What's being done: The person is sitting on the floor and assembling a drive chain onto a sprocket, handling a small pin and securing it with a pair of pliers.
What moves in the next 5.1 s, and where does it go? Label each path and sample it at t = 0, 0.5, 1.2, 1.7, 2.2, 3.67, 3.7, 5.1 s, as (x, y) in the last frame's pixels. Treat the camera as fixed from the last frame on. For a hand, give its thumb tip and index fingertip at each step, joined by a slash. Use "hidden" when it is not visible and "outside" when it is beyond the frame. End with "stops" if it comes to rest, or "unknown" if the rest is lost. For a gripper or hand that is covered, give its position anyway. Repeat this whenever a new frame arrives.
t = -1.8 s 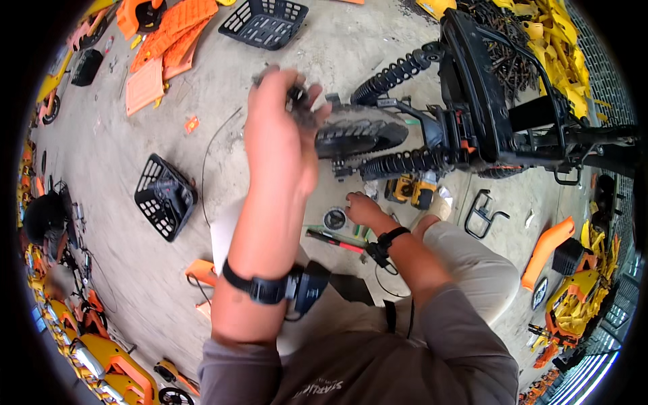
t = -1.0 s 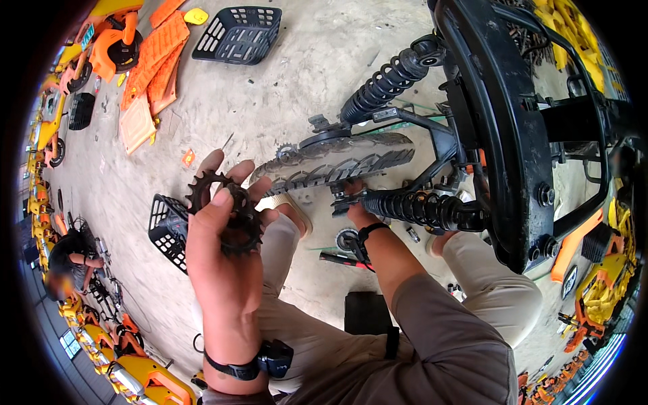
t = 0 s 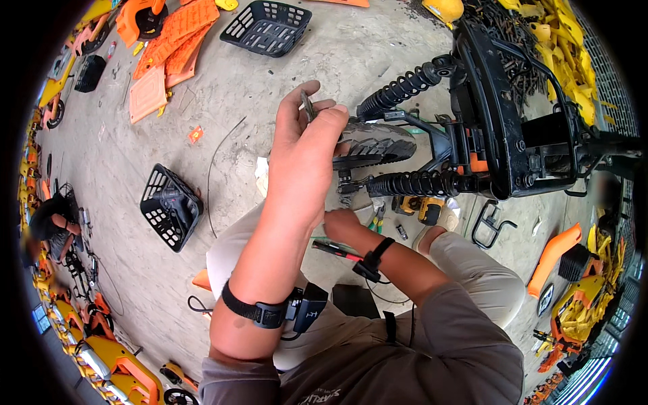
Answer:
large dark sprocket: (308, 109) (302, 96) (267, 97) (301, 98) (384, 165) (436, 209) (438, 216) (454, 240)
metal drive chain: hidden hidden (348, 199) (575, 325) (510, 314) (454, 225) (455, 225) (486, 248)
left hand: (337, 106)/(323, 89) (330, 94)/(316, 78) (265, 81)/(258, 69) (300, 77)/(293, 59) (394, 152)/(403, 111) (446, 241)/(452, 211) (447, 246)/(455, 213) (464, 232)/(467, 194)
right hand: (328, 226)/(327, 219) (311, 185)/(314, 182) (360, 201)/(360, 191) unknown

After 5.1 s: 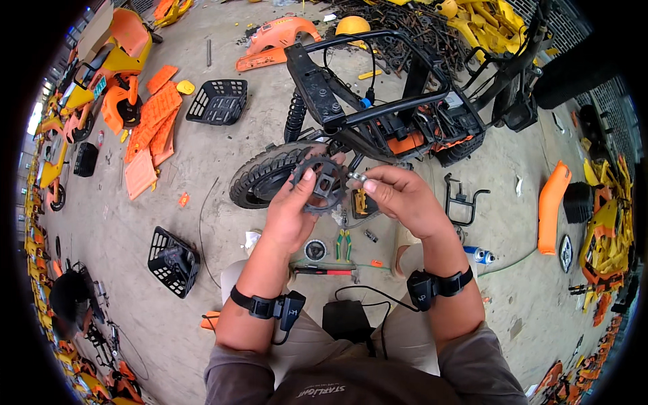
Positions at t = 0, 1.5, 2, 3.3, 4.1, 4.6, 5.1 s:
large dark sprocket: (321, 184) (262, 155) hidden (320, 192) (327, 189) (328, 196) (321, 192)
metal drive chain: (354, 180) (361, 211) (364, 210) (340, 182) (338, 177) (336, 185) (330, 182)
left hand: (310, 169)/(323, 151) (263, 183)/(272, 169) (276, 191)/(278, 172) (307, 190)/(301, 179) (304, 187)/(287, 160) (330, 215)/(318, 172) (315, 207)/(302, 171)
right hand: (367, 183)/(358, 185) (297, 185)/(302, 176) (305, 190)/(309, 175) (346, 192)/(345, 172) (348, 193)/(355, 183) (345, 199)/(354, 187) (338, 202)/(341, 185)

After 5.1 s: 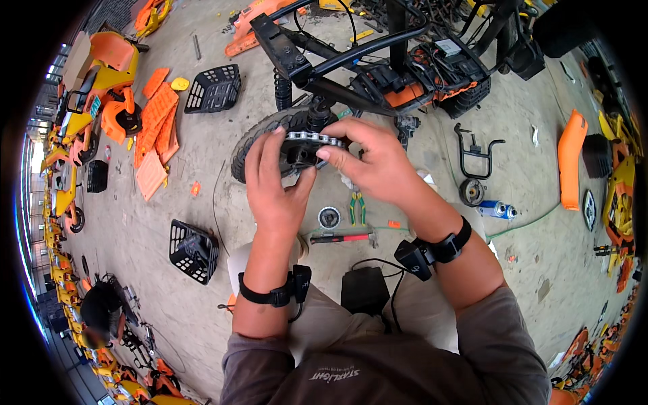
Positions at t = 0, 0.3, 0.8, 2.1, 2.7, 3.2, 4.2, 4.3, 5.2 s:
large dark sprocket: (306, 150) (273, 158) (239, 155) (268, 154) (293, 147) (295, 144) (282, 152) (279, 152) (276, 150)
metal drive chain: (314, 138) (281, 150) (250, 146) (272, 145) (296, 138) (298, 134) (284, 143) (282, 143) (280, 138)
left hand: (306, 168)/(280, 130) (274, 166)/(222, 147) (244, 158)/(199, 144) (274, 157)/(244, 140) (287, 153)/(293, 145) (295, 155)/(280, 144) (272, 153)/(285, 152) (266, 153)/(285, 154) (264, 153)/(287, 153)
right hand: (324, 157)/(327, 139) (308, 167)/(310, 151) (287, 161)/(293, 149) (299, 169)/(298, 149) (315, 153)/(319, 141) (317, 153)/(320, 144) (312, 165)/(315, 150) (314, 164)/(315, 151) (310, 156)/(309, 141)

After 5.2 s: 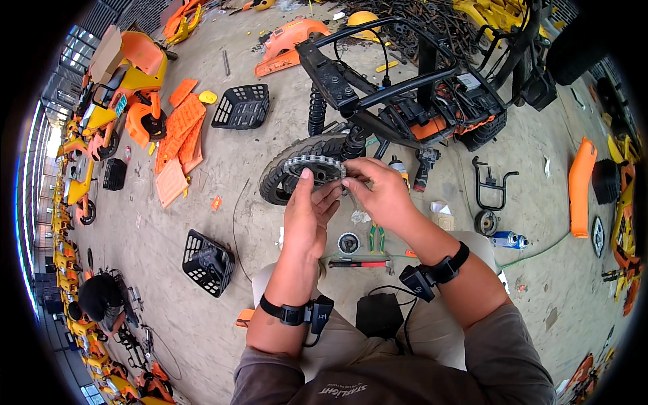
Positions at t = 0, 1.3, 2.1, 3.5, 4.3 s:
large dark sprocket: (315, 172) (343, 167) (345, 167) (390, 107) (378, 131)
metal drive chain: (319, 161) (346, 156) (346, 155) (386, 94) (370, 111)
left hand: (304, 173)/(324, 176) (334, 170)/(351, 175) (348, 169)/(343, 166) (386, 134)/(356, 136) (358, 175)/(314, 187)
right hand: (347, 181)/(346, 167) (366, 174)/(372, 162) (368, 175)/(373, 164) (418, 120)/(414, 110) (393, 144)/(385, 139)

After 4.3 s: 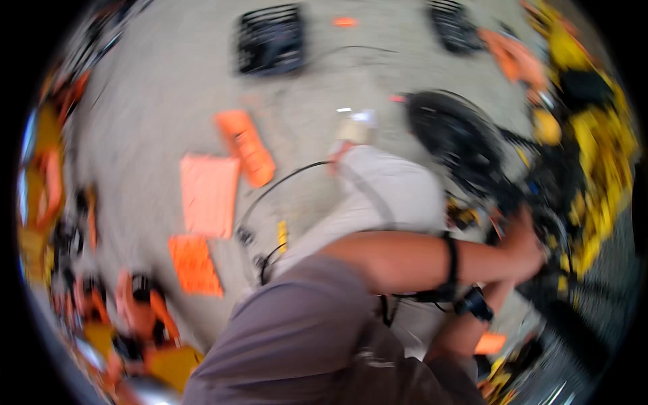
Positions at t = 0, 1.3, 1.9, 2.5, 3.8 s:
large dark sprocket: (547, 233) (555, 208) (549, 195) (529, 225) (542, 240)
metal drive chain: (559, 228) (543, 201) (533, 192) (533, 215) (552, 239)
small grey sprocket ring: (245, 235) (247, 231) (248, 232) (266, 175) (540, 261)
left hand: (534, 238)/(519, 201) (258, 250)/(252, 241) (248, 249)/(248, 244) (258, 180)/(250, 179) (528, 220)/(525, 207)
right hand: (522, 226)/(521, 217) (539, 217)/(539, 210) (533, 207)/(534, 199) (518, 232)/(523, 224) (533, 248)/(533, 244)

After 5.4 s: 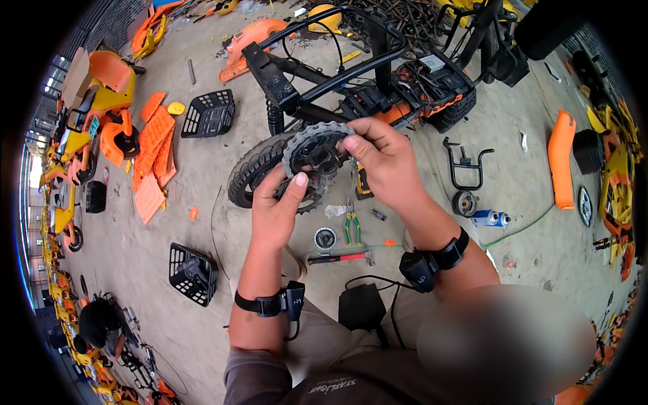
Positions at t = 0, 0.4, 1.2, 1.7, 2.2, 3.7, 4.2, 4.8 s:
large dark sprocket: (319, 152) (346, 134) (364, 119) (357, 119) (351, 123) (345, 126) stops
metal drive chain: (322, 129) (351, 107) (366, 91) (359, 90) (353, 94) (346, 99) stops
small grey sprocket ring: (307, 191) (324, 193) (345, 189) (347, 188) (344, 182) (343, 172) stops
left hand: (303, 175)/(307, 167) (329, 183)/(325, 165) (336, 178)/(340, 167) (342, 185)/(338, 166) (339, 181)/(339, 168) (344, 178)/(339, 165) (341, 173)/(327, 157) (342, 172)/(324, 153)
right hand: (345, 140)/(341, 135) (376, 126)/(369, 121) (400, 118)/(389, 111) (391, 116)/(384, 110) (384, 118)/(376, 113) (378, 122)/(370, 116) (376, 123)/(368, 116) unknown

